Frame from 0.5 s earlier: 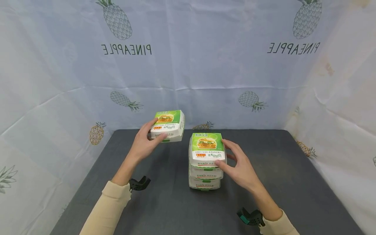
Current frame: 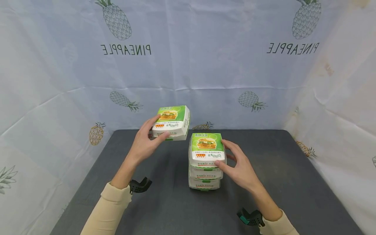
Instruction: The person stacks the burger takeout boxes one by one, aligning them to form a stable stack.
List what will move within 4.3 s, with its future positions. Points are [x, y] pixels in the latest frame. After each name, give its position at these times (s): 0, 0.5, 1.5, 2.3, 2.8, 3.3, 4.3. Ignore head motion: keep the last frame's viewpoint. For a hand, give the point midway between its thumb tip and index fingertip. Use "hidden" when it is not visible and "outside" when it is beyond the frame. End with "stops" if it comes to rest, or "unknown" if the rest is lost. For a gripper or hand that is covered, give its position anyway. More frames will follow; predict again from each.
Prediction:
green and white burger takeout box: [172, 123] [178, 124] [195, 131] [200, 132] [202, 133] [207, 134] [208, 135]
left hand: [163, 124] [169, 126] [186, 133] [192, 135] [192, 135] [193, 136] [193, 138]
right hand: [219, 153] [219, 153] [222, 148] [215, 140] [218, 137] [225, 137] [227, 138]

